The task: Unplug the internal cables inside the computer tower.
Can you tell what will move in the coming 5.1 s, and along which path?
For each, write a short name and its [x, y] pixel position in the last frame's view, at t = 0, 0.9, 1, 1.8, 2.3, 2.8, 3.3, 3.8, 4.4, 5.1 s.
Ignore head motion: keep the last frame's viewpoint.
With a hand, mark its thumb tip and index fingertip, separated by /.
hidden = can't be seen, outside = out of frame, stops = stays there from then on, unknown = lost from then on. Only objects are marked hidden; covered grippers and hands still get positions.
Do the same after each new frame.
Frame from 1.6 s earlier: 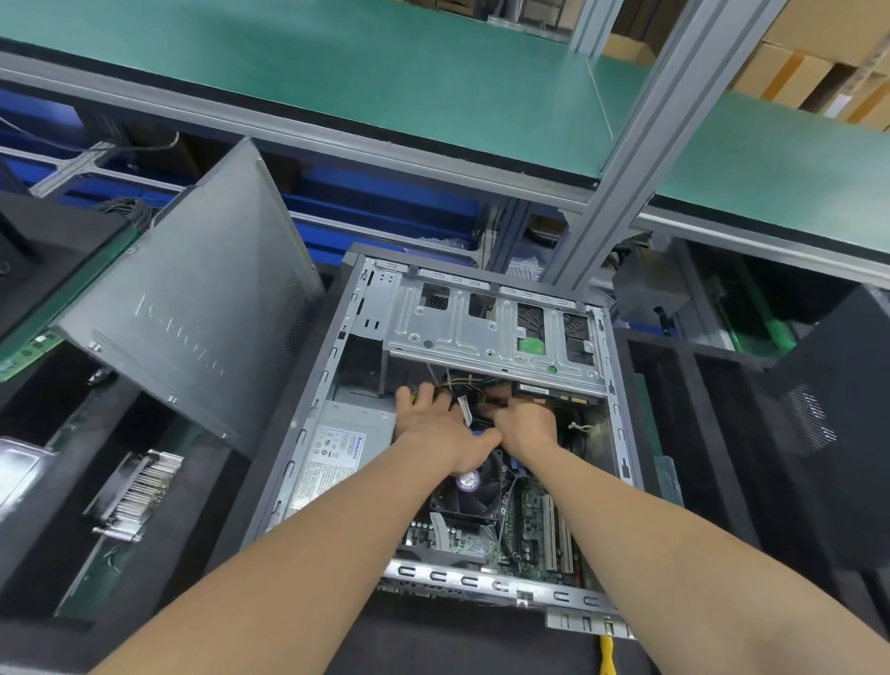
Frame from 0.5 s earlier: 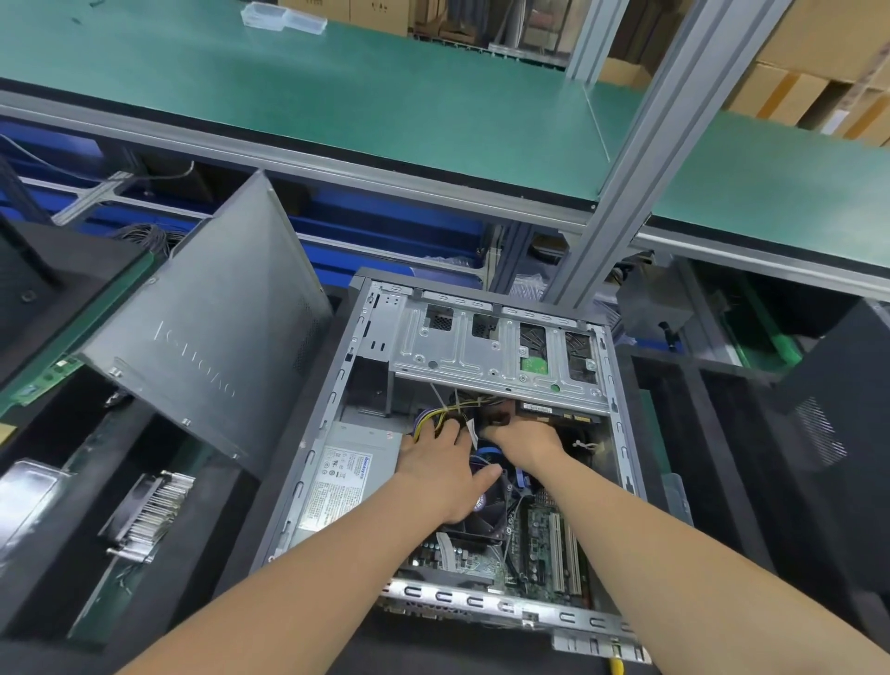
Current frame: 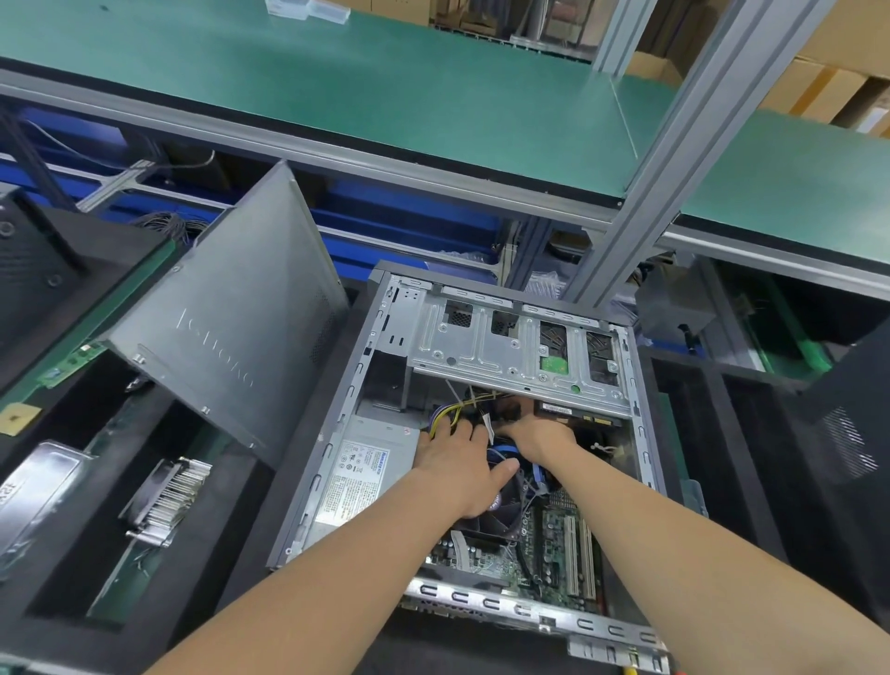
yellow and black power cable bundle: [452, 409] [452, 409] [452, 409] [443, 423] [424, 427] [410, 431] [414, 429] [423, 430] [452, 465] [423, 460]
left hand: [511, 458]/[478, 422] [510, 462]/[479, 420] [509, 475]/[477, 419] [476, 487]/[451, 443] [497, 487]/[442, 447] [497, 489]/[443, 438] [498, 487]/[444, 439] [500, 488]/[447, 441] [512, 526]/[442, 455] [509, 528]/[449, 474]
right hand: [518, 437]/[493, 425] [516, 423]/[515, 413] [503, 409]/[517, 423] [489, 434]/[472, 429] [436, 430]/[436, 415] [437, 407]/[449, 409] [449, 413]/[455, 424] [461, 415]/[462, 403] [477, 438]/[469, 432] [472, 436]/[435, 427]

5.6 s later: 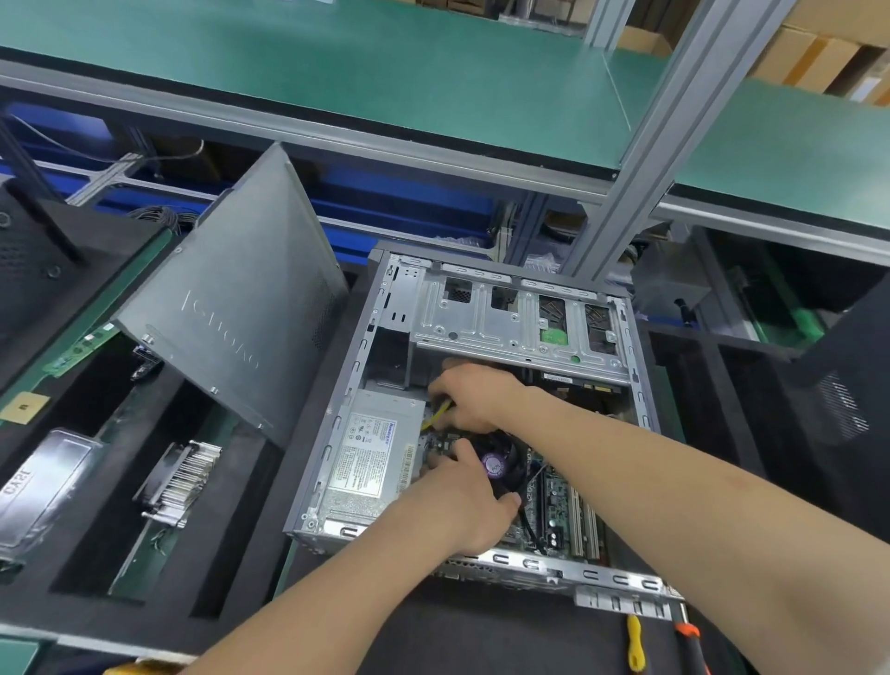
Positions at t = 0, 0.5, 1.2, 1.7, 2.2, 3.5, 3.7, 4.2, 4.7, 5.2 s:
yellow and black power cable bundle: [439, 412] [435, 396] hidden hidden [433, 412] hidden hidden hidden [475, 399] [475, 399]
left hand: [514, 492]/[460, 451] [515, 495]/[460, 452] [516, 497]/[451, 456] [522, 514]/[449, 441] [497, 495]/[472, 481] [484, 430]/[494, 406] [504, 474]/[518, 413] [499, 509]/[512, 434] [492, 514]/[508, 436] [492, 514]/[505, 434]
right hand: [435, 427]/[435, 406] [422, 406]/[434, 399] [423, 445]/[431, 420] [425, 437]/[423, 432] [443, 394]/[465, 408] [496, 465]/[489, 466] [535, 527]/[528, 532] [528, 545]/[560, 544] [537, 541]/[559, 551] [537, 536]/[552, 550]

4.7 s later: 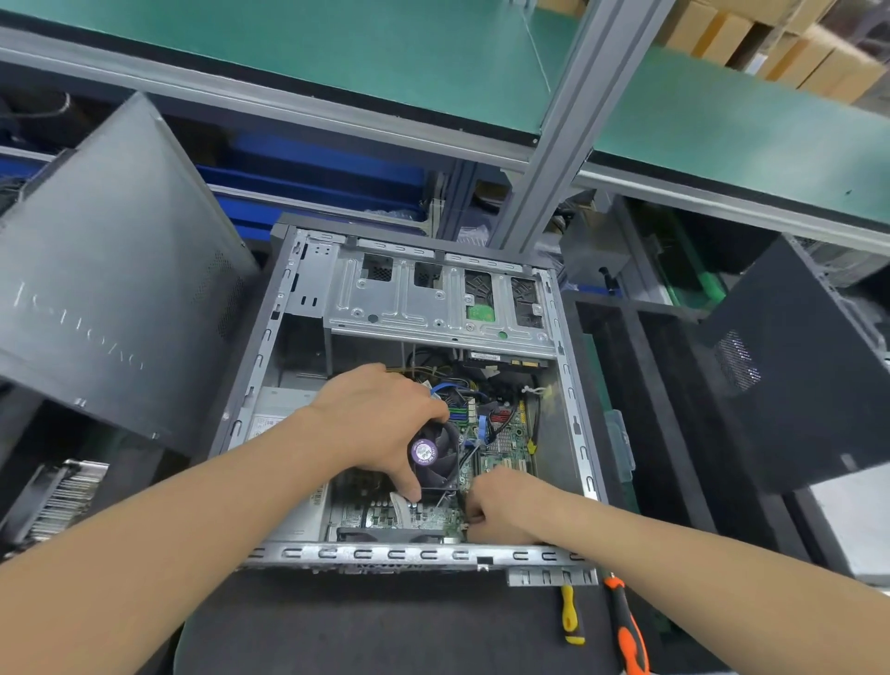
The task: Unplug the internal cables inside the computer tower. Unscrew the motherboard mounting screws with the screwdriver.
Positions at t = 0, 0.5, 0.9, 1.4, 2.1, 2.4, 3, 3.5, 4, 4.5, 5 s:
orange and black screwdriver: [615, 583] [615, 583] [615, 583] [615, 583] [615, 583] [615, 583] [635, 583] [654, 414] [491, 182] [435, 157] [442, 189]
yellow and black power cable bundle: [414, 372] [414, 372] [414, 372] [414, 372] [414, 372] [414, 372] [414, 372] [414, 372] [414, 372] [414, 372] [380, 380]
black internal cable: [466, 502] [464, 496] [465, 489] [475, 483] hidden hidden hidden hidden [466, 504] stops
left hand: [423, 503]/[439, 419] [423, 502]/[435, 417] [424, 498]/[436, 417] [426, 500]/[439, 415] [553, 424]/[566, 414] [693, 585]/[726, 587] [631, 602]/[667, 570] [585, 386]/[608, 363] [392, 291]/[409, 295] [382, 295]/[383, 286] [354, 381]/[357, 379]
right hand: [472, 521]/[494, 529] [472, 516]/[486, 529] [477, 518]/[495, 529] [472, 515]/[506, 519] [579, 410]/[577, 422] [667, 551]/[677, 555] [637, 629]/[649, 628] [772, 492]/[751, 478] [556, 41]/[581, 144] outside/[466, 79] [448, 71]/[491, 147]

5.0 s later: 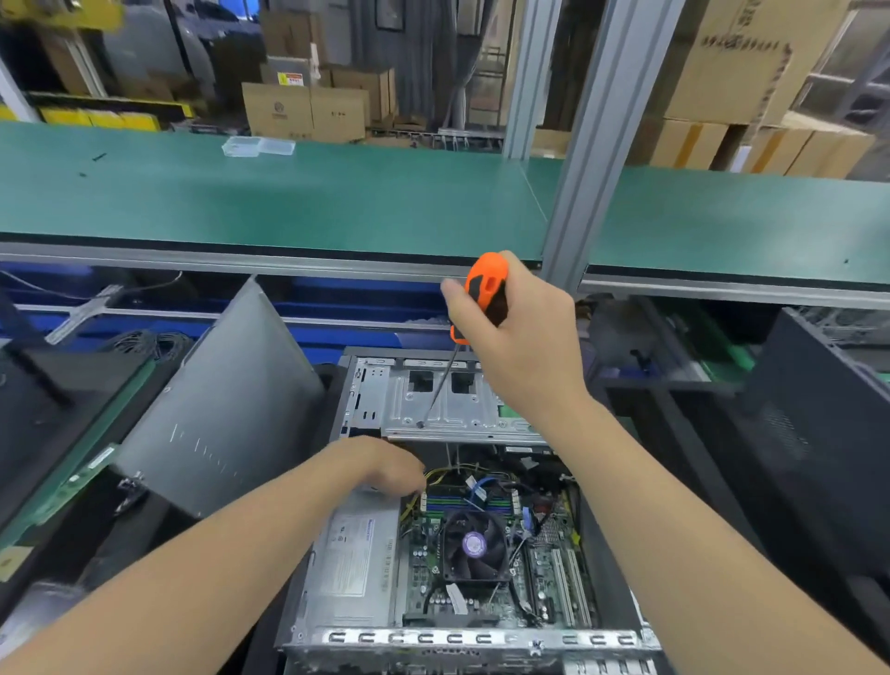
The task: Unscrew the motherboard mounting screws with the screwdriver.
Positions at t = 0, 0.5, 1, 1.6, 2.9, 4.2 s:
orange and black screwdriver: [460, 334] [473, 355] [438, 344] [423, 353] [424, 358] [429, 359]
left hand: [408, 480]/[410, 479] [410, 518]/[439, 489] [406, 508]/[424, 504] [421, 494]/[418, 482] [426, 497]/[415, 493] [431, 369]/[441, 371]
right hand: [454, 276]/[487, 310] [472, 307]/[498, 334] [424, 293]/[459, 318] [401, 311]/[433, 326] [406, 313]/[435, 330] [386, 307]/[436, 312]

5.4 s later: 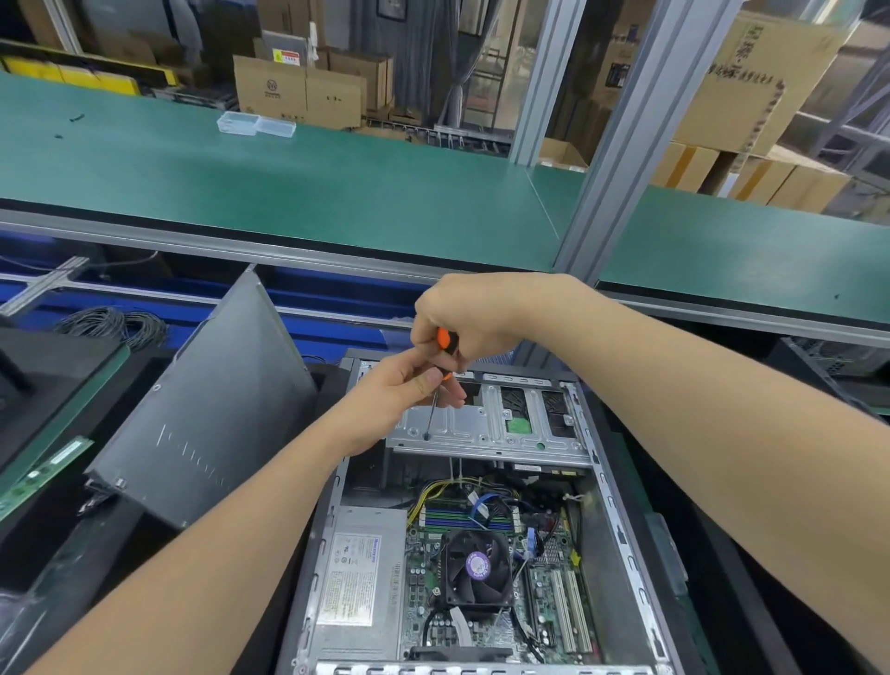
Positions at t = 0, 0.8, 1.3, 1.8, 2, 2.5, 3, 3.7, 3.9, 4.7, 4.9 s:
left hand: [437, 371]/[456, 373] [441, 360]/[465, 357] [439, 364]/[459, 375] [439, 359]/[458, 360] [441, 361]/[460, 369] [442, 365]/[462, 375] [438, 360]/[460, 362] [439, 363]/[460, 363] [440, 366]/[462, 365] [442, 361]/[463, 362] [437, 361]/[460, 356]
right hand: [462, 350]/[455, 364] [425, 347]/[447, 335] [423, 367]/[431, 349] [415, 340]/[445, 332] [441, 366]/[439, 348] [387, 318]/[455, 318] [437, 354]/[436, 348] [399, 306]/[459, 340] [423, 346]/[453, 347] [399, 310]/[441, 338] [426, 333]/[459, 340]

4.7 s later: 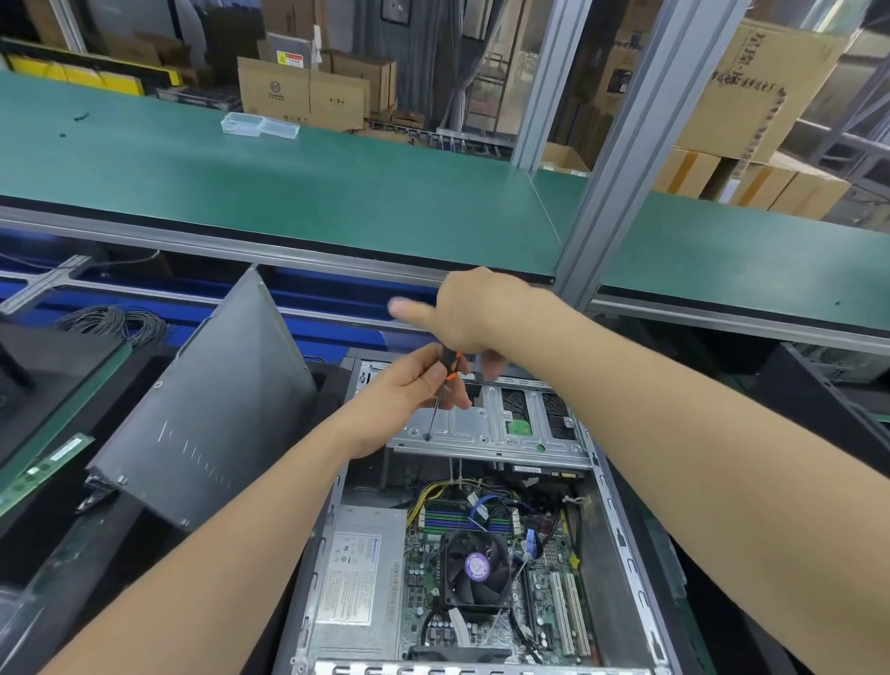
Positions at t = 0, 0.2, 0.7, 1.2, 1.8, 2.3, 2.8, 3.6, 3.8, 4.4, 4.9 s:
orange and black screwdriver: [449, 372] [446, 372] [445, 371] [443, 371] [447, 375] [443, 367] [446, 372] [452, 364] [456, 353] [480, 301] [476, 288]
left hand: [443, 362]/[464, 363] [439, 362]/[462, 357] [442, 362]/[462, 368] [437, 364]/[461, 358] [442, 366]/[465, 372] [439, 363]/[460, 363] [442, 366]/[463, 372] [407, 399]/[418, 394] [376, 439]/[399, 443] [399, 477]/[397, 470] [420, 473]/[415, 470]
right hand: [402, 310]/[444, 339] [429, 334]/[462, 342] [454, 351]/[435, 353] [416, 342]/[448, 339] [395, 349]/[430, 328] [448, 352]/[438, 352] [393, 333]/[446, 318] [434, 355]/[447, 376] [438, 342]/[452, 368] [471, 291]/[473, 318] [468, 285]/[468, 304]

